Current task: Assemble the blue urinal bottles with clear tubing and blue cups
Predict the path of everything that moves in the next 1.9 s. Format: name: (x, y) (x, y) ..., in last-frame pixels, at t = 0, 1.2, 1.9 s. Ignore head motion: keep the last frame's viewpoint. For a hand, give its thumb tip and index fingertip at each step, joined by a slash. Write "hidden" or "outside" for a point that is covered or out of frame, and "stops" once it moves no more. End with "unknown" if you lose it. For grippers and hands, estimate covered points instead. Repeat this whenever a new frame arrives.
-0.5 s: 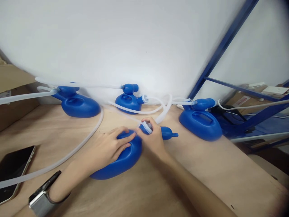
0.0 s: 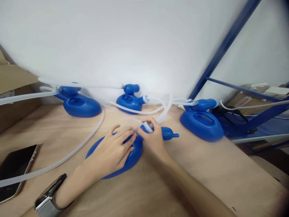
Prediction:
blue urinal bottle: (117, 156) (116, 156) (109, 157)
clear corrugated tube with white cap: (168, 107) (170, 107) (220, 107)
left hand: (132, 145)/(137, 138) (137, 149)/(135, 130) (122, 159)/(132, 130)
right hand: (139, 128)/(142, 123) (141, 125)/(149, 113) (216, 92)/(214, 101)

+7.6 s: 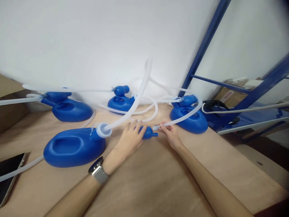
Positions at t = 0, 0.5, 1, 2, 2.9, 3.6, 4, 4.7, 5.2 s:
blue cup with handle: (144, 133) (133, 131) (131, 129) (133, 135) (134, 137) (134, 132) stops
clear corrugated tube with white cap: (149, 72) (145, 74) (144, 77) (142, 78) (200, 129) (201, 111) (206, 112) (202, 113) (204, 114)
left hand: (142, 138)/(146, 127) (128, 136)/(129, 127) (125, 135)/(127, 125) (127, 139)/(131, 130) (124, 139)/(132, 137) (132, 140)/(125, 124) (129, 131)/(127, 129) (126, 133)/(122, 125) (125, 132)/(123, 126)
right hand: (160, 124)/(161, 124) (159, 124)/(160, 127) (154, 129)/(153, 130) (154, 135)/(152, 133) (152, 137)/(151, 135) (155, 132)/(153, 133) (155, 134)/(152, 131) (151, 133)/(151, 143) (153, 135)/(150, 132)

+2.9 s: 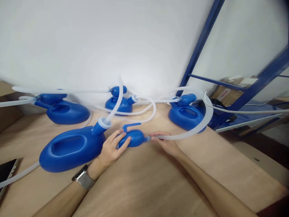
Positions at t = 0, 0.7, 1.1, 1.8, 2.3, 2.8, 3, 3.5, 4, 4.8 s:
blue cup with handle: (132, 138) (132, 133) (132, 132) (130, 132) (130, 133) (131, 135) (131, 138) (137, 149) (142, 154) (138, 152)
clear corrugated tube with white cap: (199, 128) (199, 109) (204, 110) (200, 112) (202, 113) (202, 115) (203, 117) (207, 117) (207, 116) (199, 115)
left hand: (121, 140)/(130, 138) (130, 141)/(123, 125) (127, 133)/(125, 130) (124, 134)/(120, 126) (123, 133)/(120, 127) (124, 137)/(121, 129) (125, 142)/(120, 130) (129, 161)/(127, 147) (131, 170)/(135, 173) (132, 162)/(129, 153)
right hand: (151, 137)/(149, 136) (154, 132)/(151, 133) (153, 134)/(151, 131) (150, 134)/(150, 144) (152, 136)/(149, 133) (150, 139)/(147, 137) (152, 137)/(151, 141) (154, 137)/(152, 141) (156, 136)/(159, 145) (151, 138)/(157, 150)

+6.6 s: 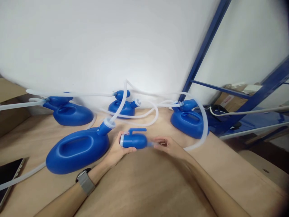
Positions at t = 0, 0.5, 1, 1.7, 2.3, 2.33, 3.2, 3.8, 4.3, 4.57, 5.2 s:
blue cup with handle: hidden (135, 141) (129, 135) (132, 137) stops
clear corrugated tube with white cap: (205, 122) (210, 124) (202, 112) stops
right hand: (152, 144)/(150, 141) (152, 144)/(152, 143) (154, 137)/(154, 144) (153, 138)/(150, 140) (152, 138)/(151, 143) (152, 138)/(151, 144) (152, 137)/(151, 146) (151, 138)/(150, 145) stops

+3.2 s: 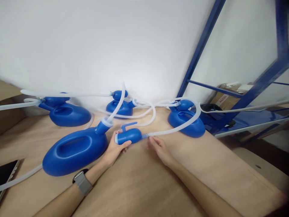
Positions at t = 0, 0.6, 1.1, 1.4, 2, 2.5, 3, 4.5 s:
right hand: (149, 136)/(148, 145) (148, 138)/(147, 144) (147, 138)/(147, 143) (147, 138)/(147, 138) (147, 139)/(149, 140) (147, 139)/(149, 139) (145, 140)/(149, 141) (147, 137)/(148, 136)

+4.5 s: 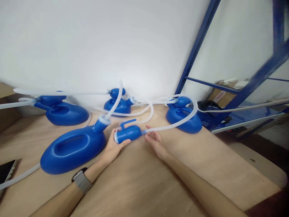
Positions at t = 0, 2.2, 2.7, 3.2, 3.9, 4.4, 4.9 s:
blue urinal bottle: (74, 149) (74, 149) (74, 149) (74, 149) (74, 155) (75, 154) (79, 152)
blue cup with handle: (129, 134) hidden (34, 125) (52, 122) (61, 126) (65, 132) (73, 125)
clear corrugated tube with white cap: (196, 108) (158, 125) (178, 121) (178, 135) (180, 131) (198, 118) (204, 120)
right hand: (145, 134)/(145, 133) (146, 105)/(146, 99) (168, 107)/(169, 105) (143, 106)/(140, 110) (81, 167)/(94, 132) (81, 168)/(94, 132) unknown

